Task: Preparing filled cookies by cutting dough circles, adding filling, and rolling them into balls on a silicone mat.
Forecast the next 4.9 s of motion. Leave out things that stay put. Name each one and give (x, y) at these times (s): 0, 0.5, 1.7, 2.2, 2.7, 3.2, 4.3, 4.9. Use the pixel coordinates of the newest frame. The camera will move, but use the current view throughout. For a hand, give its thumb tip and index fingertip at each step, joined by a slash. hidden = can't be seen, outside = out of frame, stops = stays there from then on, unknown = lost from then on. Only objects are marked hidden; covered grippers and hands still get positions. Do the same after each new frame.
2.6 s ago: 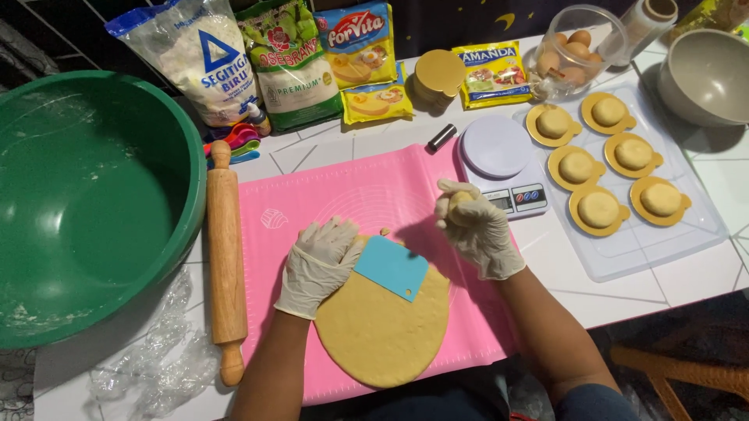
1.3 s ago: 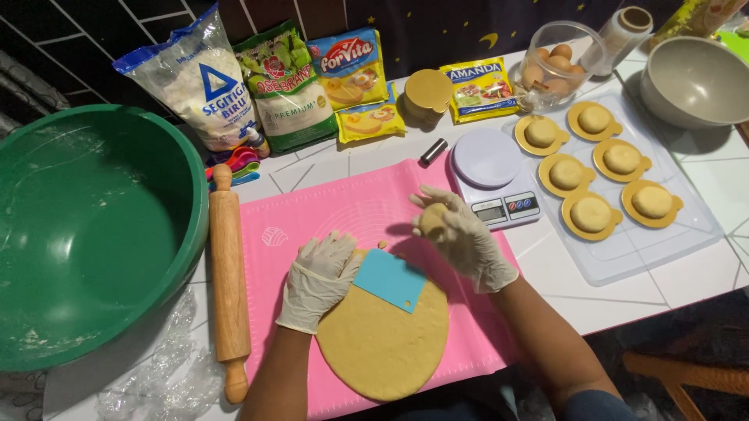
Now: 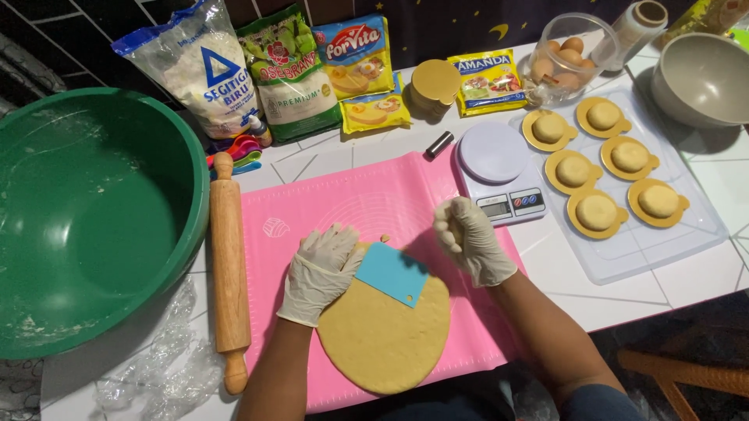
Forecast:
small yellow dough ball: (454, 229) (447, 215) (453, 231) (443, 219) (443, 219) (443, 219) (448, 221) (442, 212)
right hand: (453, 197)/(444, 214) (448, 207)/(430, 189) (462, 193)/(440, 215) (442, 216)/(425, 201) (438, 227)/(439, 223) (439, 207)/(421, 189) (452, 201)/(435, 203) (443, 217)/(431, 198)

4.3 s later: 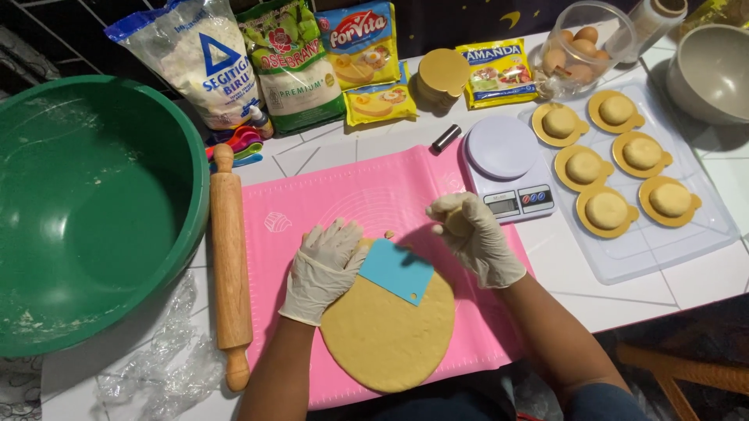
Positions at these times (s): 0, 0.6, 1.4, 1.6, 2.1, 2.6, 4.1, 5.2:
small yellow dough ball: (456, 221) (451, 212) (441, 221) (455, 221) (448, 222) (450, 215) (447, 220) (450, 225)
right hand: (461, 200)/(443, 202) (452, 217)/(439, 196) (443, 212)/(431, 198) (454, 212)/(438, 204) (444, 209)/(442, 207) (435, 223)/(426, 197) (449, 223)/(427, 198) (437, 226)/(433, 215)

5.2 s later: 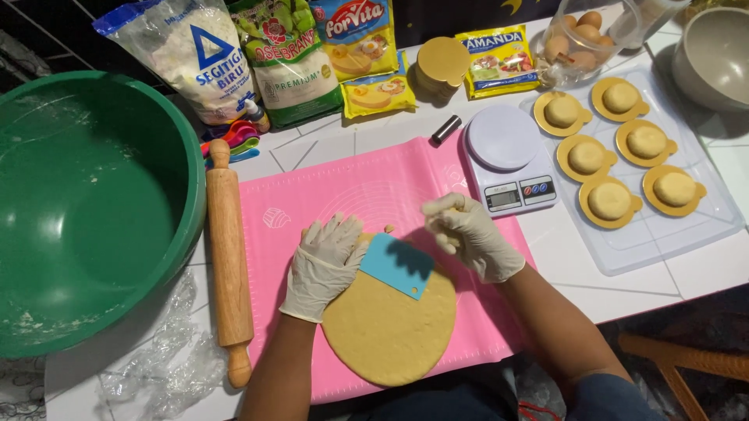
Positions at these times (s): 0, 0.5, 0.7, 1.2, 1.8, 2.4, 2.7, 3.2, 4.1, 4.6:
small yellow dough ball: (451, 218) (454, 223) (462, 208) (444, 209) (453, 209) (462, 209) (466, 209) (458, 221) (468, 228) (464, 209)
right hand: (438, 219)/(434, 208) (445, 205)/(430, 190) (444, 212)/(440, 198) (445, 224)/(431, 185) (455, 202)/(449, 223) (446, 202)/(439, 196) (450, 211)/(444, 198) (465, 182)/(445, 202) (466, 191)/(457, 223) (444, 225)/(447, 198)

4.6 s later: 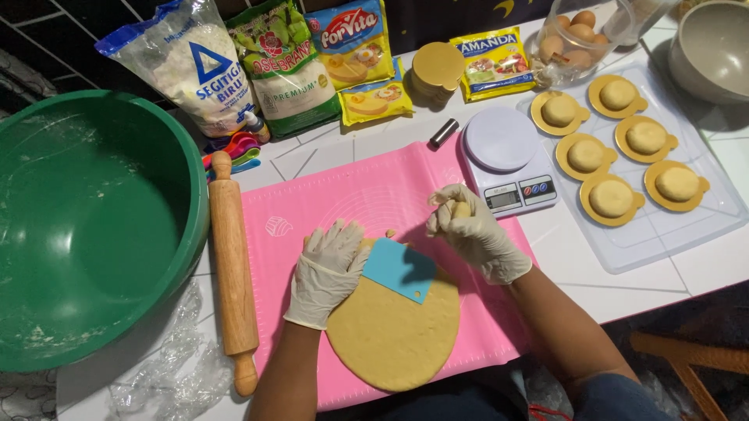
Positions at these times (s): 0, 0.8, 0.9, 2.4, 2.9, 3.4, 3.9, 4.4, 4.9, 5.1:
small yellow dough ball: (461, 212) (445, 223) (441, 225) hidden (458, 221) (456, 225) (454, 229) (446, 222) (461, 224) (454, 208)
right hand: (442, 228)/(444, 201) (444, 220)/(463, 238) (449, 212)/(431, 217) (456, 200)/(443, 217) (452, 214)/(428, 203) (455, 207)/(453, 213) (436, 216)/(436, 208) (441, 210)/(423, 200) (456, 198)/(452, 212) (438, 218)/(433, 196)

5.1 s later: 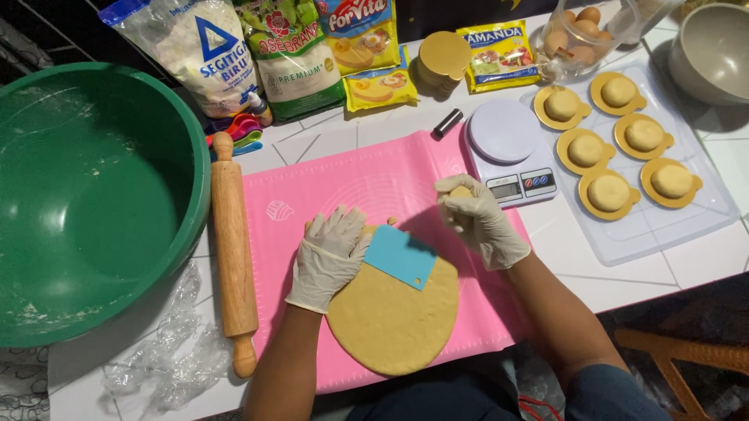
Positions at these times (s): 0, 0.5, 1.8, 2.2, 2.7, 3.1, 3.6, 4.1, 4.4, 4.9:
small yellow dough ball: (460, 196) (460, 203) (449, 200) (464, 213) (462, 202) (463, 211) (458, 202) (450, 204) (470, 216) (456, 217)
right hand: (444, 205)/(440, 184) (436, 217)/(430, 189) (442, 206)/(432, 184) (447, 192)/(450, 190) (454, 204)/(443, 192) (446, 211)/(451, 210) (464, 187)/(444, 178) (465, 186)/(430, 181) (484, 172)/(473, 204) (454, 181)/(441, 193)

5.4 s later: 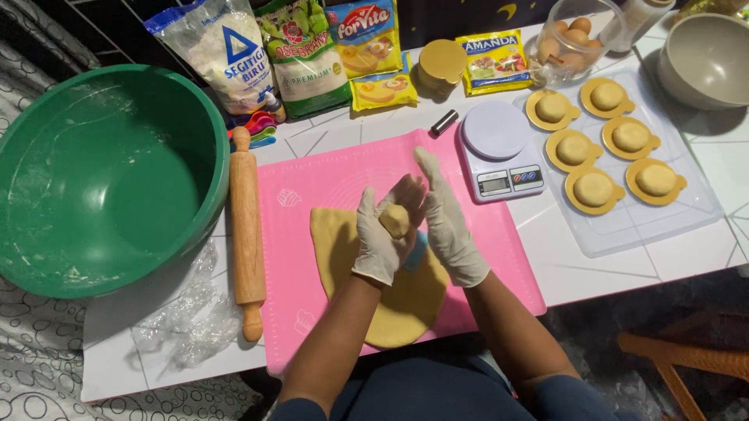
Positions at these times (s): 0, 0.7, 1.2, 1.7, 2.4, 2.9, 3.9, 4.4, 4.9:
small yellow dough ball: (394, 220) (412, 223) (401, 226) hidden hidden (417, 244) (407, 238) hidden hidden
left hand: (369, 187)/(407, 177) (376, 196)/(384, 166) (371, 212)/(396, 179) (369, 205)/(391, 173) (355, 222)/(376, 188) (371, 218)/(392, 194) (371, 209)/(384, 180) (344, 199)/(372, 170) (337, 193)/(367, 168)
right hand: (424, 185)/(418, 152) (417, 206)/(409, 161) (413, 229)/(398, 154) (427, 207)/(410, 151) (399, 230)/(396, 172) (413, 231)/(403, 177) (400, 223)/(400, 163) (399, 228)/(389, 163) (376, 240)/(373, 169)

